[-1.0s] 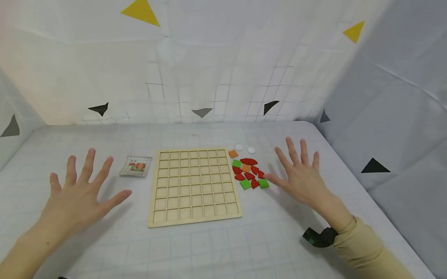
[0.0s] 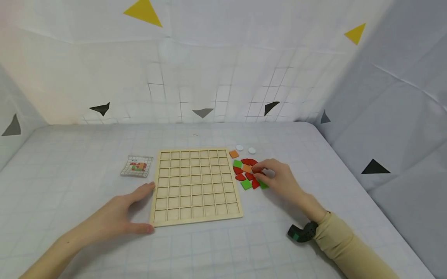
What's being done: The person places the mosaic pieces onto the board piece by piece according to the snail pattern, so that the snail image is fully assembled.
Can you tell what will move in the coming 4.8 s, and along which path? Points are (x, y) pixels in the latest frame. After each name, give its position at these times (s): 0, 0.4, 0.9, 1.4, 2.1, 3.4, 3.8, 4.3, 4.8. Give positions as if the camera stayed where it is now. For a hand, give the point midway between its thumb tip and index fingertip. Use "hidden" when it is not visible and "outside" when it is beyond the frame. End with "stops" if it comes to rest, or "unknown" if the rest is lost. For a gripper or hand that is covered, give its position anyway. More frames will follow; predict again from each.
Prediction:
red quarter-circle mosaic piece: (249, 176) (249, 176) (249, 176) (250, 176) (251, 174) (225, 167) (218, 167) stops
right hand: (258, 173) (256, 176) (253, 177) (253, 177) (254, 176) (227, 167) (220, 166) stops

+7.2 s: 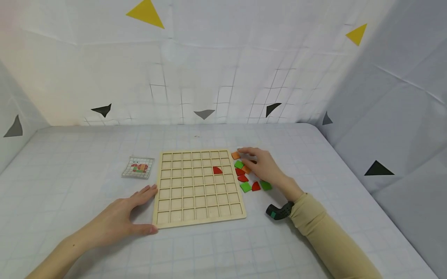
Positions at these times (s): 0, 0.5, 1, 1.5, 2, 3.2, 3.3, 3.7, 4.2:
orange square mosaic piece: (235, 156) (237, 161) (237, 162) (240, 159) (240, 159) (215, 170) (214, 170) (208, 171) (208, 170)
right hand: (244, 156) (244, 160) (243, 161) (246, 159) (246, 159) (221, 171) (220, 171) (215, 170) (214, 171)

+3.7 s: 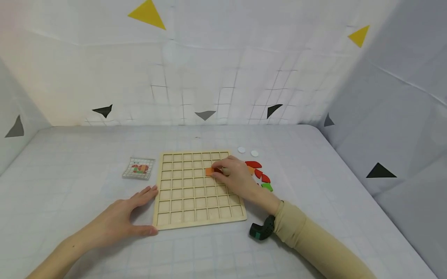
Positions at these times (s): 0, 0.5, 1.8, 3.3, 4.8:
right hand: (216, 172) (215, 172) (234, 162) (249, 161) (248, 160)

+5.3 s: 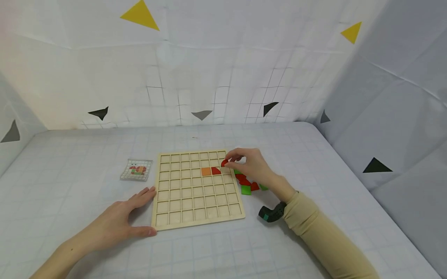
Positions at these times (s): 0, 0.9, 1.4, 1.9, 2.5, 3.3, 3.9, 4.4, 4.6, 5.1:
red quarter-circle mosaic piece: (225, 163) (198, 172) stops
right hand: (230, 163) (202, 171) (201, 172) (201, 171) (215, 169) (258, 165) (257, 166) (256, 167) (256, 167) (253, 164)

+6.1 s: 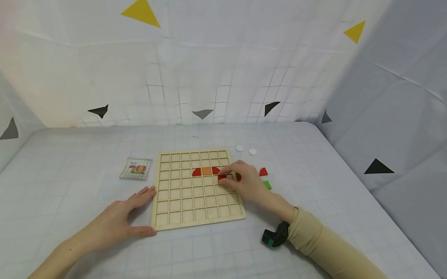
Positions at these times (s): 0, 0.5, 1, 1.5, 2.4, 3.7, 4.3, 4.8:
orange square mosaic piece: hidden hidden hidden hidden (247, 171) (246, 170) (246, 168) (237, 171)
right hand: (224, 179) (223, 179) (224, 179) (223, 180) (251, 169) (249, 170) (250, 168) (241, 171)

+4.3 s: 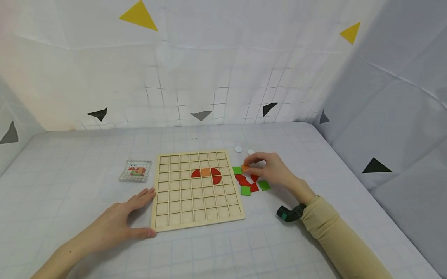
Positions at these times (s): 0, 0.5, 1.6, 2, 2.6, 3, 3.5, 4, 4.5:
orange square mosaic piece: (245, 168) (236, 171) (211, 181) (208, 180) stops
right hand: (249, 169) (240, 171) (214, 181) (214, 180) (213, 181) (215, 180) (214, 181) (242, 166) (258, 173)

